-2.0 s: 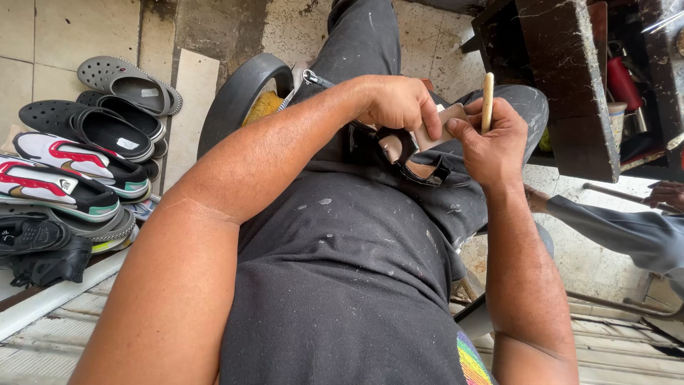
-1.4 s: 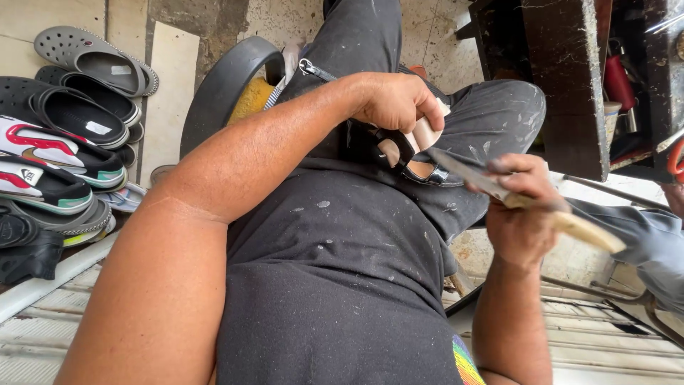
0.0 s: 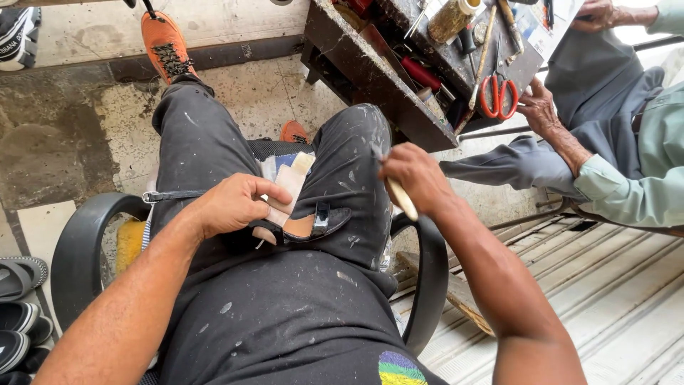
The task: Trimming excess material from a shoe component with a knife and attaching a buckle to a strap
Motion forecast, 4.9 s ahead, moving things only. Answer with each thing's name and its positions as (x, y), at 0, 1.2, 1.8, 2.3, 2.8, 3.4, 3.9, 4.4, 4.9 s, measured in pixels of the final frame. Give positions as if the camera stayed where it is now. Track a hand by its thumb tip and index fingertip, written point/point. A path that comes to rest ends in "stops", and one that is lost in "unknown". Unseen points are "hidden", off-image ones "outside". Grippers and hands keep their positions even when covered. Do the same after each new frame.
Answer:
knife with pale wooden handle: (391, 184) outside outside (409, 99) (346, 215) (334, 226) (334, 229) (333, 231) (350, 234)
black sandal with beige-lined straps: (283, 221) (293, 197) (294, 199) (315, 155) (293, 204) (286, 212) (292, 213) (290, 213) (294, 218)
left hand: (263, 210)/(287, 197) (274, 199)/(300, 202) (270, 201)/(301, 202) (296, 151)/(328, 143) (281, 199)/(306, 182) (269, 207)/(301, 190) (272, 205)/(303, 187) (267, 208)/(301, 190) (276, 214)/(307, 191)
right hand: (388, 177)/(385, 181) outside (454, 5)/outside (391, 123)/(403, 99) (320, 210)/(327, 210) (308, 217)/(314, 217) (310, 218)/(315, 221) (308, 221)/(315, 224) (326, 224)/(333, 226)

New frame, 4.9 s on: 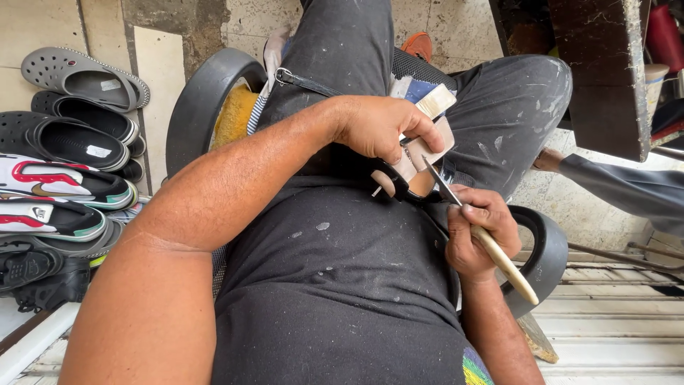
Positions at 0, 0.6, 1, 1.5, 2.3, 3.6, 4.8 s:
knife with pale wooden handle: (477, 230) (464, 225) (460, 225) (467, 230) (460, 228) (459, 231) (461, 226)
right hand: (451, 203)/(461, 211) (437, 201)/(448, 207) (436, 200)/(443, 209) (442, 208)/(452, 215) (438, 204)/(445, 213) (439, 203)/(445, 215) (437, 201)/(447, 209)

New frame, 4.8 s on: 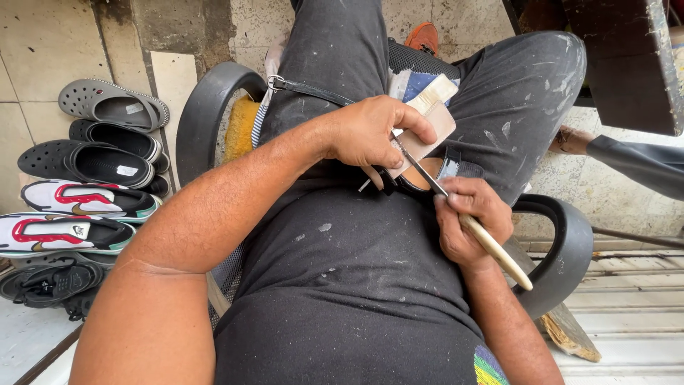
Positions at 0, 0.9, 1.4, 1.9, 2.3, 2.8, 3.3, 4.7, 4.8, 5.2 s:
knife with pale wooden handle: (464, 218) (458, 211) (463, 229) (457, 215) (450, 213) (467, 228) (459, 221) (553, 209) (517, 162) (489, 117)
left hand: (396, 165)/(425, 145) (399, 166)/(431, 144) (393, 165)/(423, 145) (397, 167)/(427, 143) (398, 166)/(429, 142) (391, 171)/(428, 144) (389, 174)/(428, 148) (391, 179)/(415, 146) (389, 177)/(413, 142) (406, 179)/(402, 123)
right hand: (437, 194)/(448, 202) (430, 190)/(443, 193) (438, 198)/(436, 207) (430, 194)/(442, 200) (425, 186)/(434, 195) (439, 208)/(455, 214) (431, 199)/(441, 206) (502, 204)/(491, 195) (480, 173)/(499, 174) (435, 158)/(452, 140)

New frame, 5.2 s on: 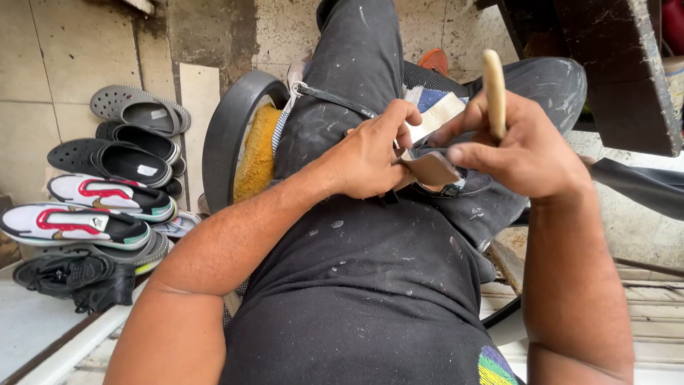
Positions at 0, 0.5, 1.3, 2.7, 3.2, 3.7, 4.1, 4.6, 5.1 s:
knife with pale wooden handle: (497, 120) (490, 120) (541, 121) (473, 213) (480, 216) (469, 215) (495, 228) (480, 227) (459, 220)
left hand: (418, 177)/(416, 126) (396, 168)/(406, 127) (398, 165)/(428, 169) (394, 162)/(437, 156) (391, 166)/(435, 154) (391, 167)/(438, 154) (385, 171)/(438, 156) (379, 172)/(435, 140) (373, 171)/(427, 140)
right hand: (447, 157)/(463, 140) (455, 147)/(473, 124) (484, 116)/(513, 143) (445, 194)/(451, 202) (449, 202)/(459, 205) (437, 197)/(445, 203) (463, 210)/(472, 218) (451, 210)/(456, 222) (440, 199)/(450, 190)

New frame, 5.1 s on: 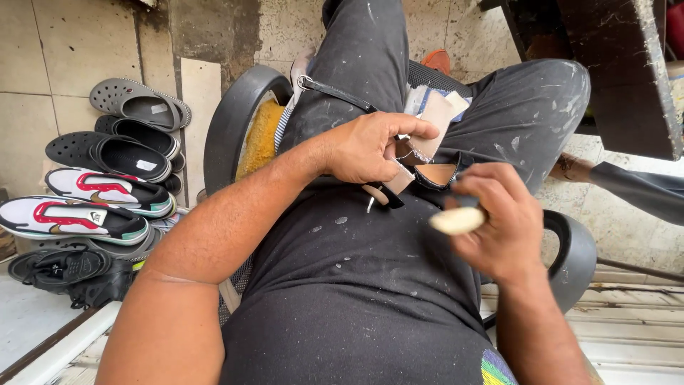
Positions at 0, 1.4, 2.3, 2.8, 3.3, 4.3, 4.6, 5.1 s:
knife with pale wooden handle: (466, 218) (458, 202) (417, 186) (394, 197) (494, 169) (533, 124) (512, 129) (523, 130)
black sandal with beige-lined straps: (417, 169) (402, 169) (403, 171) (393, 207) (410, 181) (416, 153) (414, 161) (417, 162)
left hand: (380, 167)/(434, 138) (347, 196)/(361, 176) (390, 188)/(396, 151) (373, 206)/(399, 176) (371, 181)/(407, 176) (422, 120)/(442, 118) (420, 130)/(440, 128) (419, 132)/(439, 132)
right hand: (447, 197)/(458, 189) (431, 199)/(440, 193) (405, 187)/(414, 175) (411, 204)/(413, 193) (476, 163)/(464, 151) (503, 124)/(527, 112) (489, 131)/(509, 121) (506, 142)/(515, 116)

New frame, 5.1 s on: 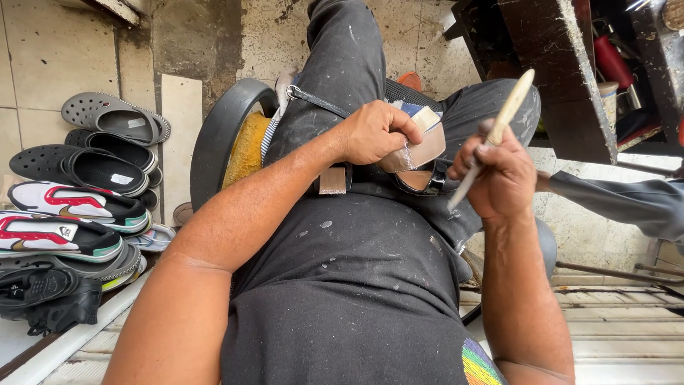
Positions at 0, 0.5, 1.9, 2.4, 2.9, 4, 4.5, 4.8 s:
knife with pale wooden handle: (493, 137) (428, 143) (405, 140) (423, 160) (436, 160) (431, 155) (462, 162) (405, 191)
left hand: (402, 140)/(419, 140) (394, 157)/(425, 137) (402, 153)/(421, 112) (398, 155)/(421, 114) (396, 159)/(418, 122) (396, 159)/(420, 118) (405, 154)/(423, 123) (405, 154)/(422, 125)
right hand: (479, 148)/(485, 125) (418, 156)/(427, 156) (408, 153)/(414, 146) (417, 173)/(430, 164) (425, 174)/(437, 165) (419, 158)/(424, 150) (445, 171)/(458, 167) (412, 177)/(421, 183)

